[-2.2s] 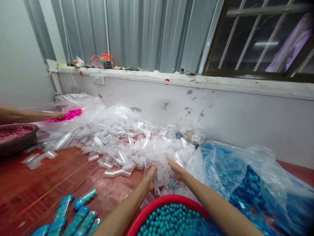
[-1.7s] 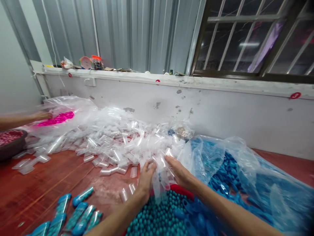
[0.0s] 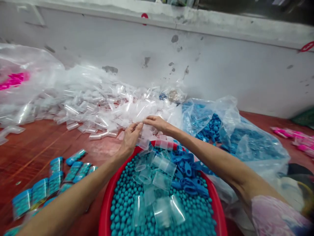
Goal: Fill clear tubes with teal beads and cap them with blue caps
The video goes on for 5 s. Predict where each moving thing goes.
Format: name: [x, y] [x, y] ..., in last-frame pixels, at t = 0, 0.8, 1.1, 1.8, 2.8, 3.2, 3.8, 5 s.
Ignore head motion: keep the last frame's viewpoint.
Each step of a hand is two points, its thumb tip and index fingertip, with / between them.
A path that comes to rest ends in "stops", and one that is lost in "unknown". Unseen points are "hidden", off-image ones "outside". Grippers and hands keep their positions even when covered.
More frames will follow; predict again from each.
bunch of clear tubes: [156, 178] [156, 185] [153, 167] [146, 171] stops
left hand: [143, 124]/[144, 125] [143, 178]/[149, 162] [162, 208]/[169, 197] outside/[167, 228] [178, 220]/[176, 215] [183, 220]/[176, 211] [179, 216]/[175, 206] [178, 219]/[175, 193]
right hand: [143, 121]/[143, 124] [170, 156]/[162, 155] [181, 222]/[179, 211] [204, 218]/[194, 204] [204, 198]/[196, 193] [186, 214]/[180, 205] [187, 206]/[180, 201] [187, 209]/[178, 199]

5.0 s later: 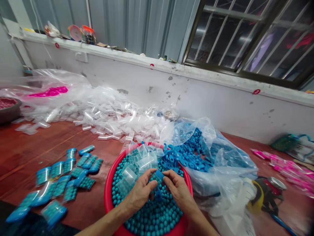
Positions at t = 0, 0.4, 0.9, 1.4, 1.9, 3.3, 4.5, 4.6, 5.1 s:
clear plastic tube: [155, 187] [155, 187] [155, 188] [156, 189] [154, 188] hidden [86, 190] stops
blue cap: [159, 176] [160, 176] [157, 177] [159, 180] [158, 179] hidden [83, 196] stops
blue cap: hidden hidden hidden hidden hidden hidden hidden [159, 173] [167, 172]
left hand: [158, 180]/[159, 171] [159, 180]/[159, 172] [159, 180]/[159, 173] [160, 184]/[162, 174] [159, 180]/[159, 175] [106, 162]/[107, 152] [147, 200]/[153, 197] [154, 199]/[159, 196] [165, 185]/[161, 183]
right hand: [164, 176]/[160, 173] [166, 182]/[158, 177] [165, 187]/[155, 181] [163, 186]/[157, 183] [166, 181]/[160, 171] [156, 186]/[153, 179] [160, 183]/[160, 182] [163, 179]/[161, 176] [170, 175]/[165, 171]

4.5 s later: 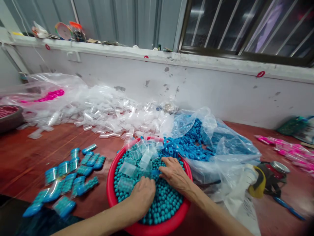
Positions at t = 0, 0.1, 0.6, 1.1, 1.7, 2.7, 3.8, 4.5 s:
clear plastic tube: hidden hidden [155, 177] [152, 178] [153, 178] [153, 175] hidden [98, 172]
blue cap: hidden [158, 166] [164, 163] [164, 168] [158, 170] [155, 167] hidden [104, 171]
left hand: [149, 191]/[154, 188] [155, 190]/[160, 186] [164, 176]/[161, 175] [157, 171]/[154, 165] [157, 173]/[157, 167] [155, 170]/[154, 163] [98, 157]/[98, 148] [146, 179]/[151, 173]
right hand: [160, 174]/[160, 173] [162, 171]/[161, 168] [168, 167]/[163, 163] [168, 171]/[162, 167] [164, 171]/[159, 172] [152, 183]/[153, 161] [153, 180]/[150, 173] [154, 181]/[153, 180]

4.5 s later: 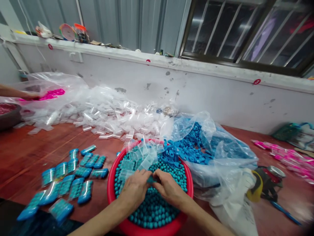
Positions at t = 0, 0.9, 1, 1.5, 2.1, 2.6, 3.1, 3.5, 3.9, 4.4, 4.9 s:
blue cap: hidden hidden hidden hidden hidden [155, 177] [154, 175] [151, 176] [153, 177] [150, 172] [149, 175]
left hand: [147, 182]/[152, 176] [162, 183]/[162, 185] [163, 181]/[162, 183] [158, 181]/[156, 180] [156, 180]/[154, 180] [155, 182]/[154, 182] [156, 179]/[156, 174] [154, 177]/[154, 171] [155, 177]/[154, 173] [153, 176]/[154, 165] [153, 177]/[155, 174]
right hand: [155, 183]/[154, 183] [169, 182]/[164, 182] [167, 179]/[163, 178] [171, 168]/[168, 167] [161, 175]/[164, 170] [158, 179]/[151, 175] [158, 174]/[156, 179] [156, 182]/[149, 178] [160, 174]/[159, 166] [147, 198]/[150, 165] [142, 196]/[147, 169]

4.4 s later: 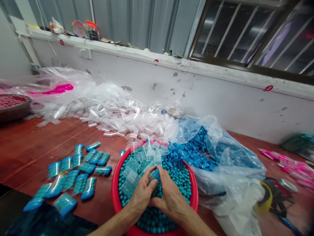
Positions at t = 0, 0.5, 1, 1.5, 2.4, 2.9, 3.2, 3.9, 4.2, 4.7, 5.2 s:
clear plastic tube: hidden hidden [148, 171] [156, 178] [162, 184] [164, 186] [159, 185] [160, 187] [162, 188] [158, 185] [159, 186]
left hand: [159, 179]/[159, 167] [158, 180]/[160, 177] [106, 156]/[104, 145] [151, 176]/[157, 169] [164, 171]/[162, 169] [157, 155]/[153, 145] [160, 185]/[161, 182] [169, 182]/[166, 182] [168, 183]/[164, 182] [164, 179]/[160, 181] [165, 179]/[162, 181]
right hand: [151, 201]/[155, 167] [146, 199]/[152, 172] [157, 172]/[148, 164] [157, 183]/[154, 183] [165, 178]/[159, 185] [165, 183]/[162, 184] [164, 188]/[159, 185] [175, 177]/[170, 171] [170, 171]/[171, 170] [169, 180]/[163, 173] [172, 181]/[168, 184]

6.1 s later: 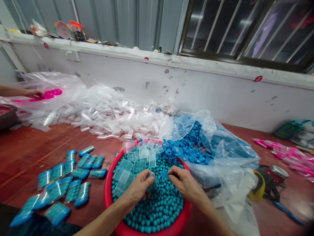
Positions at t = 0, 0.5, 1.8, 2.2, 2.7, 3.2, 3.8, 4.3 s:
clear plastic tube: [151, 184] [153, 183] [155, 187] [154, 186] [153, 188] [127, 169] [100, 149] [100, 149]
blue cap: [164, 175] [156, 174] [155, 177] [154, 175] [152, 176] [130, 164] [104, 150] [104, 150]
clear plastic tube: hidden hidden hidden hidden hidden [145, 183] [155, 183] [157, 181]
left hand: [157, 176]/[156, 180] [159, 178]/[157, 168] [161, 180]/[161, 176] [159, 177]/[159, 172] [157, 178]/[157, 178] [96, 157]/[94, 147] [144, 189]/[153, 181] [161, 184]/[163, 179]
right hand: [169, 175]/[168, 180] [162, 174]/[158, 177] [151, 200]/[154, 171] [149, 197]/[152, 169] [145, 200]/[151, 172] [150, 180]/[147, 176] [161, 185]/[153, 185] [165, 181]/[160, 178]

